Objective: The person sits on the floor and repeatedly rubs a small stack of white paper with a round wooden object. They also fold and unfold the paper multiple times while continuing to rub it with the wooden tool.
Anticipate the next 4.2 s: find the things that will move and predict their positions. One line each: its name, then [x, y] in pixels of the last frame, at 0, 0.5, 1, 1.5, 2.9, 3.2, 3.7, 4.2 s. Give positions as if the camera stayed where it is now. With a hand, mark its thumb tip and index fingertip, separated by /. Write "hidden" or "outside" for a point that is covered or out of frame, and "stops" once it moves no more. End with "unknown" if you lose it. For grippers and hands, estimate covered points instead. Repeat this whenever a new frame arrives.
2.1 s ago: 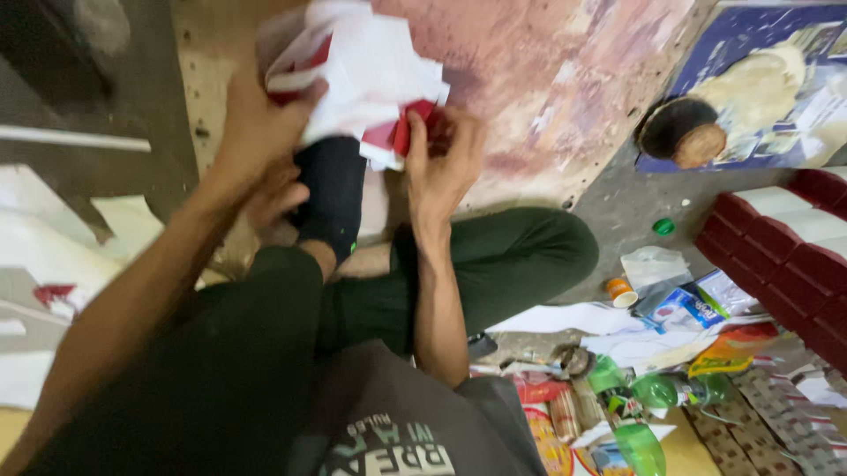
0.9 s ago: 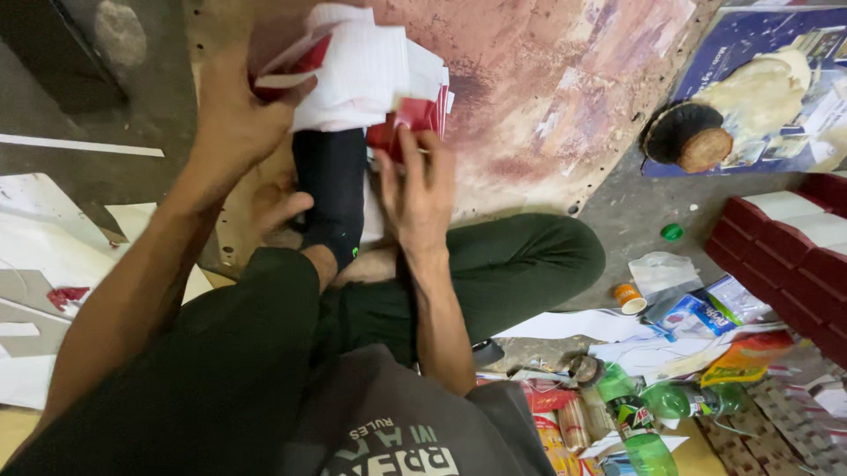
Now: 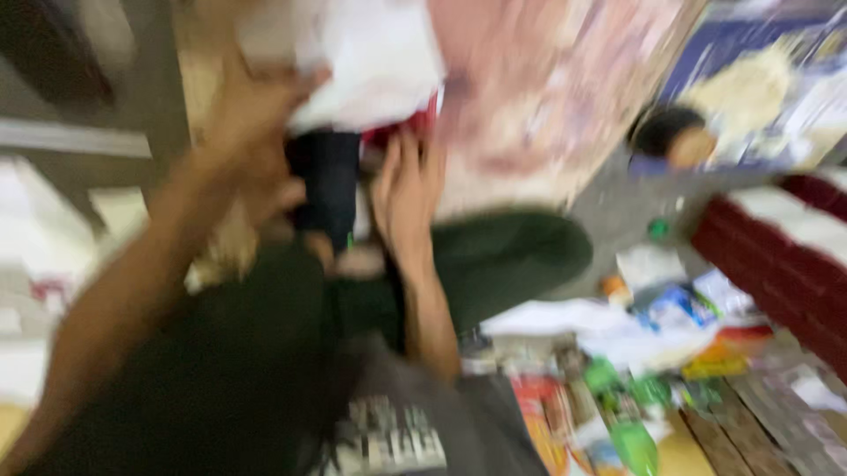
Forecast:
stack of red and white paper cards: [364, 66] [362, 70] [364, 77] [360, 81] [375, 96] stops
left hand: [344, 104]/[341, 70] [342, 99]/[337, 66] [346, 109]/[331, 63] [326, 91]/[321, 40] [348, 105]/[346, 78] [351, 108]/[348, 76] [349, 104]/[350, 78] [352, 111]/[349, 79]

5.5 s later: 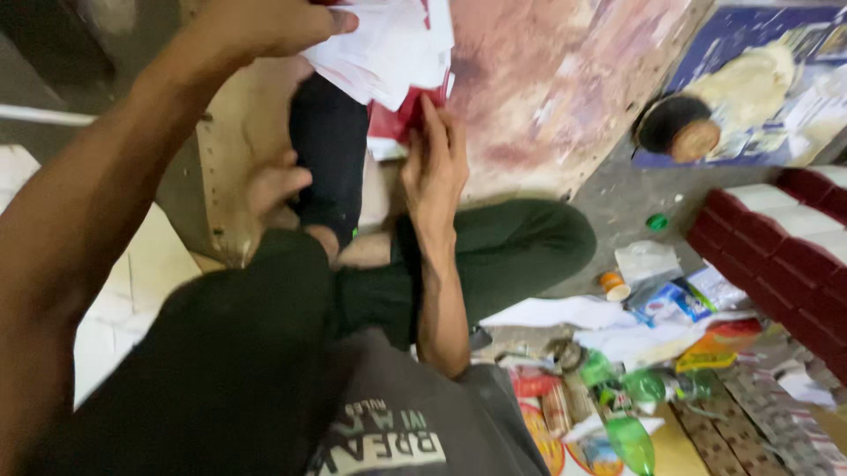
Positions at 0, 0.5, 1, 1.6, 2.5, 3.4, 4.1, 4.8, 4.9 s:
stack of red and white paper cards: [390, 59] [388, 57] [363, 61] [371, 56] [386, 78] [382, 82] [351, 63] [349, 72] [351, 78]
left hand: [362, 27]/[344, 12] [357, 46]/outside [326, 72]/[317, 35] [338, 66]/[332, 49] [354, 95]/[354, 57] [352, 87]/[340, 55] [301, 66]/[287, 26] [307, 70]/[299, 29] [313, 87]/[286, 31]
right hand: [419, 145]/[420, 106] [419, 125]/[423, 105] [445, 127]/[439, 153] [406, 129]/[414, 103] [423, 118]/[430, 93] [408, 131]/[419, 100] [410, 128]/[412, 88] [413, 129]/[416, 85] [410, 136]/[415, 91]

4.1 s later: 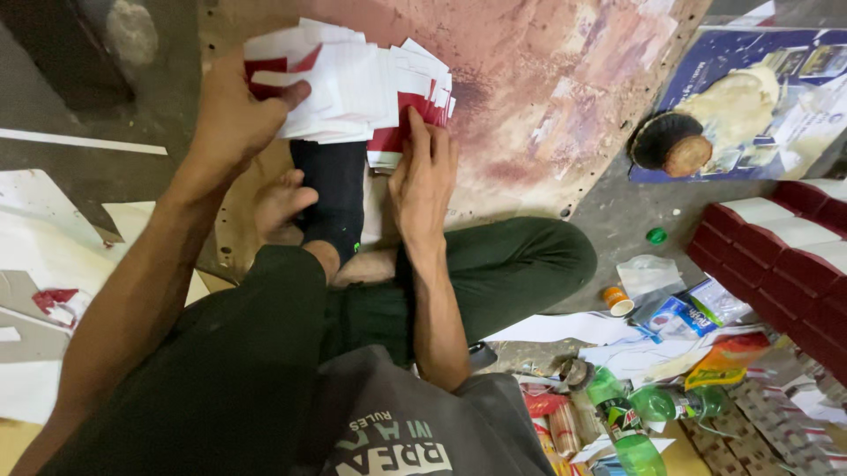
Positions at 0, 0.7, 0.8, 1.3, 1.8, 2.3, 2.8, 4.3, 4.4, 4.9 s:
stack of red and white paper cards: [355, 90] [352, 98] [354, 103] [385, 109] [379, 87] [373, 77] [370, 79] [369, 83] [389, 96] [388, 96]
left hand: [307, 93]/[294, 57] [313, 97]/[305, 59] [318, 112]/[293, 61] [326, 114]/[323, 63] [336, 88]/[334, 57] [351, 91]/[346, 60] [354, 101]/[348, 69] [367, 139]/[350, 96] [365, 121]/[349, 74] [359, 104]/[345, 61]
right hand: [411, 149]/[413, 112] [414, 151]/[417, 109] [411, 157]/[416, 115] [427, 154]/[443, 133] [404, 156]/[413, 132] [410, 149]/[414, 128] [408, 148]/[415, 126] [404, 140]/[410, 121] [411, 142]/[417, 118] [411, 144]/[418, 121]

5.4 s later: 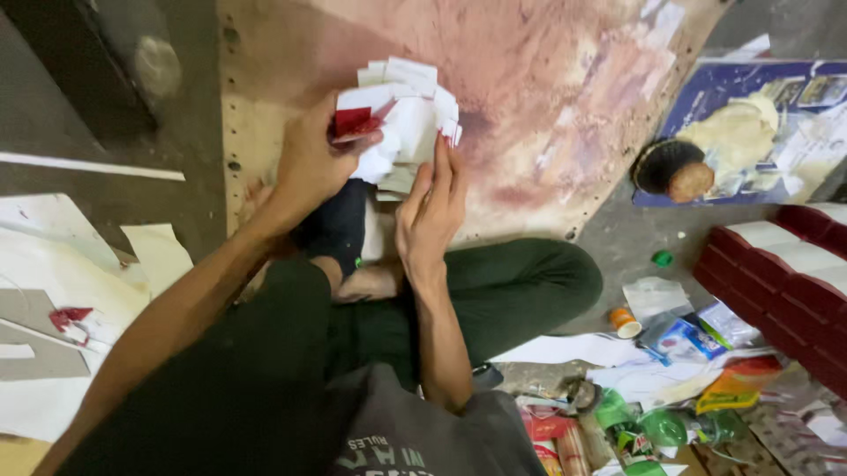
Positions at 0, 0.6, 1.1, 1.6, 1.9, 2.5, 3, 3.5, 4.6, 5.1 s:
stack of red and white paper cards: [397, 123] [381, 105] [387, 104] [386, 106] [377, 105] [402, 119] [395, 120] [385, 114] [377, 109] [383, 107]
left hand: [371, 135]/[360, 96] [365, 133]/[351, 94] [366, 116]/[359, 97] [372, 116]/[368, 97] [385, 139]/[365, 107] [375, 125]/[355, 108] [371, 121]/[360, 108] [366, 125]/[355, 98] [347, 101]/[323, 72] [371, 115]/[355, 92]
right hand: [419, 173]/[423, 151] [409, 175]/[418, 148] [414, 173]/[422, 150] [415, 171]/[423, 149] [410, 169]/[418, 149] [416, 175]/[424, 146] [414, 165]/[420, 144] [409, 165]/[414, 147] [411, 174]/[408, 139] [402, 170]/[415, 144]

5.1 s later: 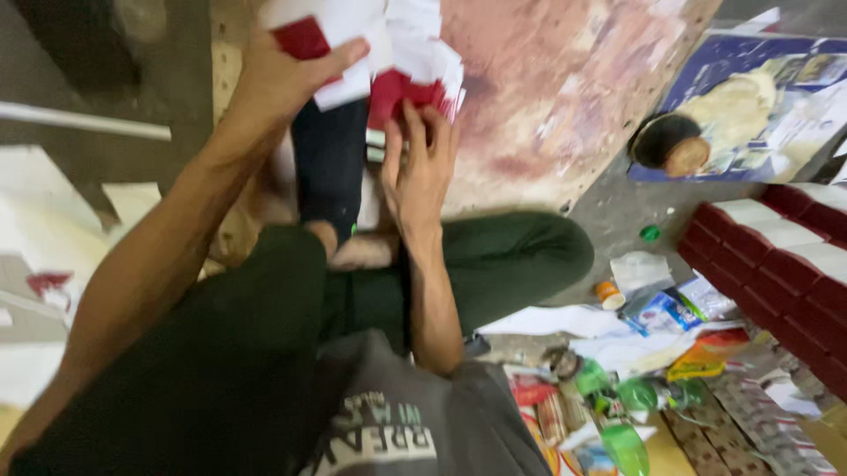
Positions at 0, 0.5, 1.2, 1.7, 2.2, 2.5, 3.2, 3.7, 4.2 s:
stack of red and white paper cards: [384, 63] [409, 74] [410, 64] [417, 84] [408, 90] [427, 92] [419, 89] [451, 103] [444, 99]
left hand: [372, 71]/[355, 46] [394, 135]/[388, 80] [386, 103]/[405, 69] [398, 125]/[415, 51] [411, 89]/[441, 14] [394, 10]/outside [408, 99]/[415, 78] [445, 144]/[471, 17] [437, 140]/[476, 28]
right hand: [402, 133]/[416, 105] [415, 128]/[417, 117] [421, 114]/[430, 70] [494, 69]/[527, 51] [392, 106]/[423, 63] [414, 107]/[468, 65] [439, 78]/[457, 55] [545, 152]/[524, 33] [503, 177]/[513, 82]

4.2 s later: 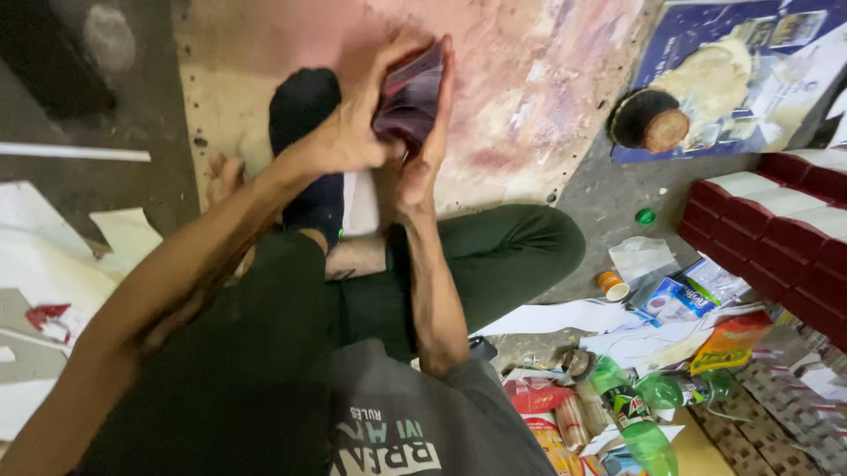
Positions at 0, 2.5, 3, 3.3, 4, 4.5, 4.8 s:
stack of red and white paper cards: [410, 99] [388, 81] [382, 78] [378, 85] [382, 83] [359, 86] [368, 80]
left hand: [409, 141]/[429, 24] [397, 83]/[378, 5] [384, 51]/[373, 15] [377, 52]/[376, 37] [365, 65]/[370, 49] [362, 102]/[357, 61] [358, 84]/[357, 56]
right hand: [474, 169]/[477, 76] [382, 100]/[481, 55] [381, 114]/[442, 47] [387, 112]/[445, 70] [379, 114]/[407, 59] [383, 94]/[394, 42] [390, 89]/[401, 33]

